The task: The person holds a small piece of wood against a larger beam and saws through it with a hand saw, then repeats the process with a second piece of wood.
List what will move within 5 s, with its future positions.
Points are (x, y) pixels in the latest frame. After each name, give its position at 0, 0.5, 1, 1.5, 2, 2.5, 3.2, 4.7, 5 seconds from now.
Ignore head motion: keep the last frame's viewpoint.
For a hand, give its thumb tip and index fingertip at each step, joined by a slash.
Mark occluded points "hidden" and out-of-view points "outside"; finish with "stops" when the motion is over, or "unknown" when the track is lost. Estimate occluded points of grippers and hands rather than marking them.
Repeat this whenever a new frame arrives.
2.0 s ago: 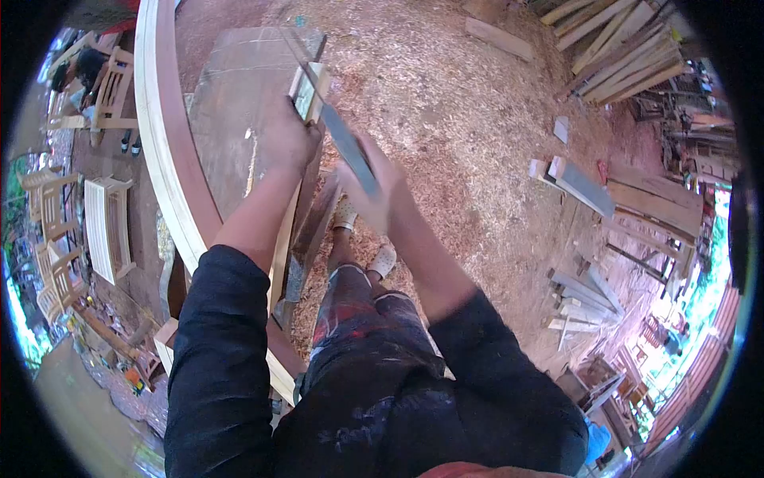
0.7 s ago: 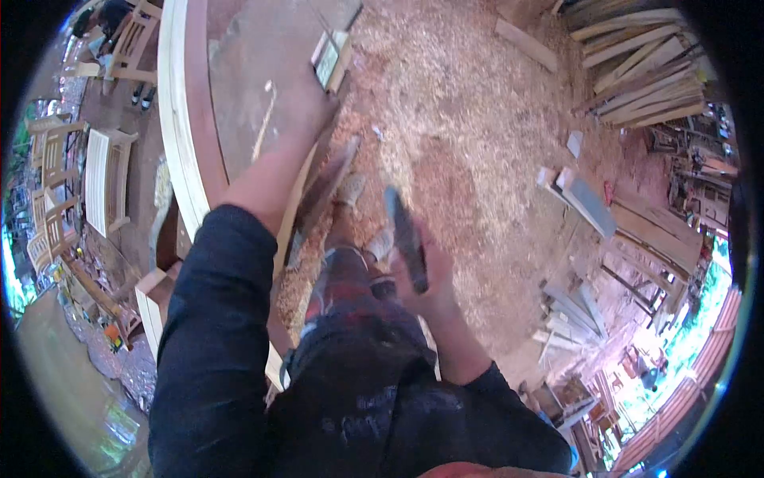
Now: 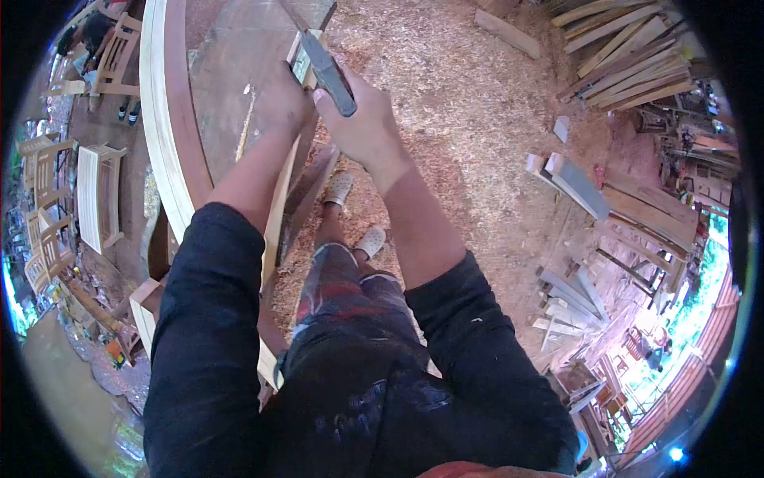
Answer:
hand saw with grey handle: (306, 36) (370, 171) (353, 91) (381, 145) (314, 2) (336, 46) (323, 8) outside outside
short wooden board with greenish edge: (290, 161) (286, 153) (295, 132) (296, 132) (290, 131) (290, 124) (291, 128) (289, 129) (277, 99)
left hand: (310, 90)/(287, 74) (298, 81)/(279, 69) (317, 68)/(293, 53) (310, 63)/(293, 46) (314, 59)/(296, 47) (320, 61)/(299, 46) (318, 61)/(297, 47) (316, 58)/(298, 45) (304, 54)/(298, 36)
right hand: (321, 101)/(338, 76) (389, 244)/(403, 204) (374, 180)/(395, 136) (407, 237)/(423, 197) (320, 50)/(334, 33) (345, 108)/(361, 88) (334, 72)/(346, 53) (325, 47)/(341, 24) (321, 47)/(335, 29)

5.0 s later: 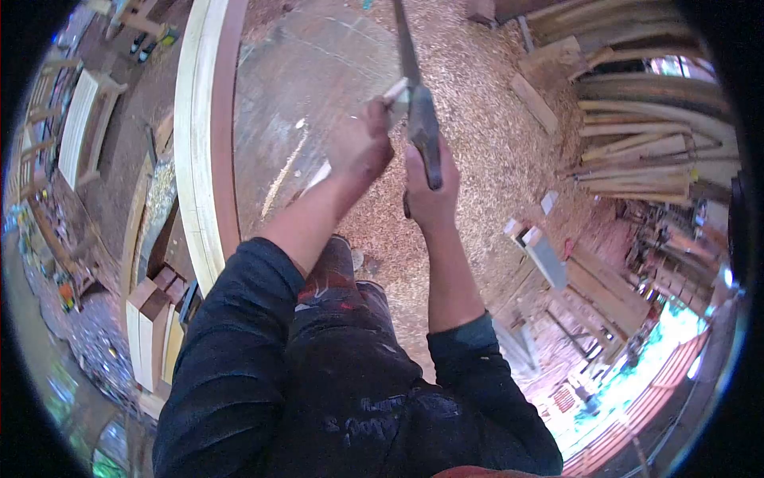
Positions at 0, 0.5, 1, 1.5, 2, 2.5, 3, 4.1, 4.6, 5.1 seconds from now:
hand saw with grey handle: (415, 84) (420, 89) (413, 82) (410, 49) (430, 71) (446, 248) (444, 206) (420, 46) (440, 212) (441, 238)
short wooden board with greenish edge: (340, 167) (323, 175) (331, 159) (352, 168) (351, 170) (345, 181) stops
left hand: (381, 130)/(381, 106) (379, 131)/(376, 101) (381, 130)/(378, 99) (383, 120)/(375, 85) (392, 111)/(375, 79) (386, 114)/(373, 92) (386, 112)/(372, 88) (390, 113)/(377, 91) (385, 110)/(374, 90) (390, 117)/(377, 94)
right hand: (411, 152)/(426, 129) (415, 157)/(416, 160) (413, 160)/(427, 139) (412, 135)/(430, 109) (426, 126)/(445, 94) (446, 324)/(461, 293) (442, 278)/(456, 246) (417, 94)/(424, 84) (436, 287)/(453, 256) (437, 313)/(455, 281)

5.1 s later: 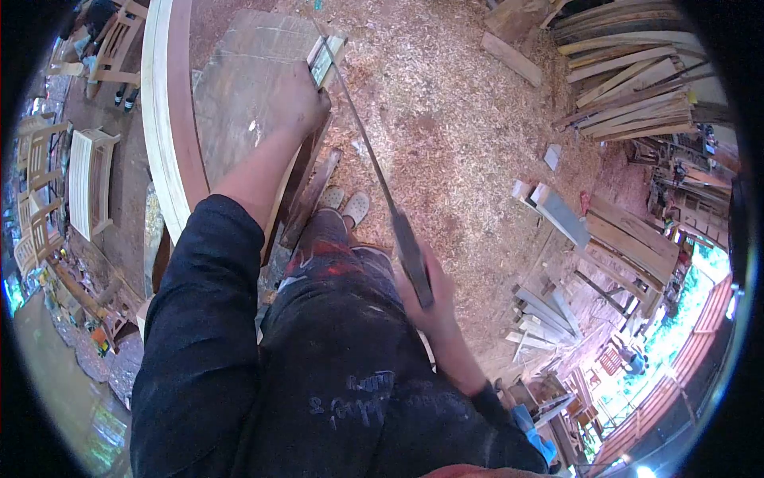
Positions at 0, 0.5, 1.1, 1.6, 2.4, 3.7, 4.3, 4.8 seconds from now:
hand saw with grey handle: (387, 194) (334, 45) (327, 36) (313, 32) (346, 38) (504, 65) outside outside
short wooden board with greenish edge: (298, 161) (299, 155) (294, 158) (266, 141) (264, 132) (279, 138) (279, 141) (277, 148)
left hand: (320, 93)/(303, 77) (322, 93)/(305, 76) (324, 87)/(304, 73) (311, 86)/(303, 69) (316, 86)/(307, 63) (323, 82)/(302, 67) (325, 88)/(304, 74) (302, 73)/(272, 131)
right hand: (399, 275)/(415, 238) (335, 103)/(353, 81) (333, 86)/(349, 65) (326, 84)/(336, 77) (338, 97)/(352, 95) (544, 129)/(541, 114) outside outside

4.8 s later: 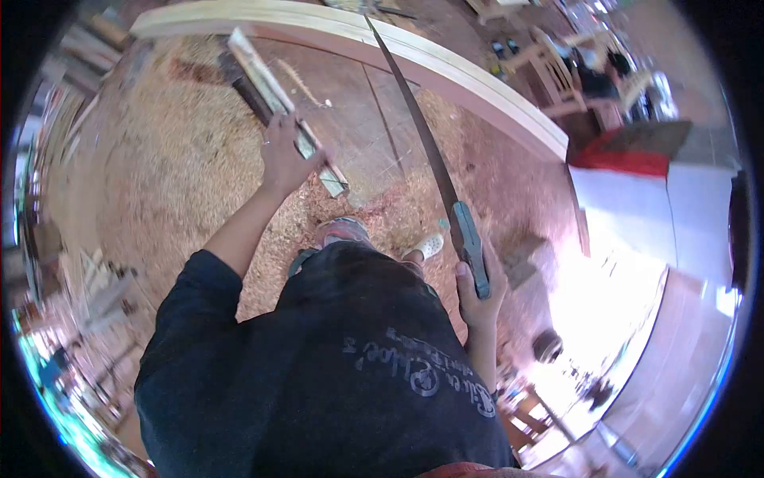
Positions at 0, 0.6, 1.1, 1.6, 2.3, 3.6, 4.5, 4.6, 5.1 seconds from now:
hand saw with grey handle: (444, 182) (490, 197) (422, 169) (467, 235) (475, 224) (475, 225) (498, 233) (474, 225) (482, 229)
short wooden board with greenish edge: (277, 110) (291, 106) (301, 116) (319, 132) (329, 154) (329, 166) (332, 166) (333, 164) (327, 160)
left hand: (326, 157)/(295, 114) (352, 152)/(311, 141) (355, 156)/(307, 147) (353, 226)/(352, 227) (343, 200)/(337, 199) stops
right hand: (455, 263)/(476, 236) (530, 258)/(527, 239) (501, 229)/(485, 203) (516, 259)/(506, 233) (523, 250)/(514, 222) (519, 252)/(508, 225) (540, 259)/(529, 234) (517, 253)/(504, 227) (523, 255)/(513, 229)

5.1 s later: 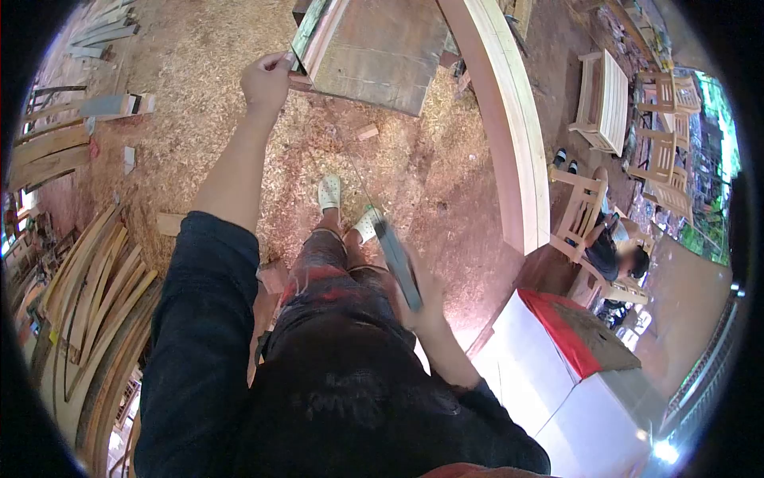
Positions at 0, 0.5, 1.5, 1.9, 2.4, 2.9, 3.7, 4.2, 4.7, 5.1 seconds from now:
hand saw with grey handle: (369, 201) (307, 69) (303, 71) (380, 213) (293, 53) (324, 108) (313, 78) (387, 210) (327, 101) (323, 90)
short wooden board with greenish edge: (312, 18) (313, 8) (309, 20) (312, 19) (309, 13) (307, 19) (329, 11) (321, 27) (321, 22) (313, 25)
right hand: (385, 278)/(402, 237) (325, 139)/(339, 104) (323, 139)/(337, 106) (402, 290)/(412, 256) (306, 117)/(319, 93) (341, 172)/(352, 143) (331, 141)/(347, 108) (404, 290)/(416, 255) (350, 176)/(365, 149) (344, 154)/(353, 120)

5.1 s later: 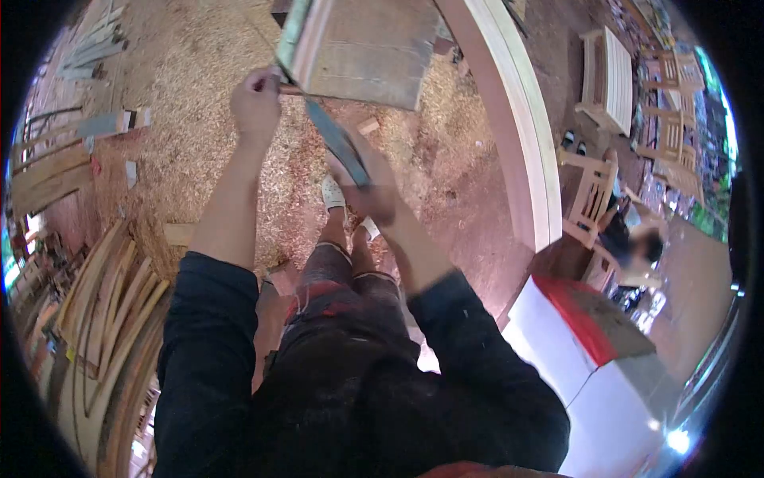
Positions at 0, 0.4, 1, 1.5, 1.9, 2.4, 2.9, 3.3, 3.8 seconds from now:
hand saw with grey handle: (303, 96) (296, 83) (449, 209) (208, 75) (102, 107) (115, 39) hidden outside (119, 100)
short wooden board with greenish edge: (295, 24) outside outside outside outside outside outside outside outside
left hand: (278, 72)/(277, 72) (267, 65)/(271, 63) (274, 65)/(275, 57) (260, 211)/(259, 206) (159, 238)/(163, 240) (154, 141)/(158, 142) (152, 51)/(155, 52) outside (274, 9)/(307, 25)
right hand: (333, 163)/(339, 125) (327, 156)/(339, 115) (455, 302)/(481, 264) (266, 190)/(279, 152) (121, 131)/(131, 120) (117, 54)/(137, 29) unknown

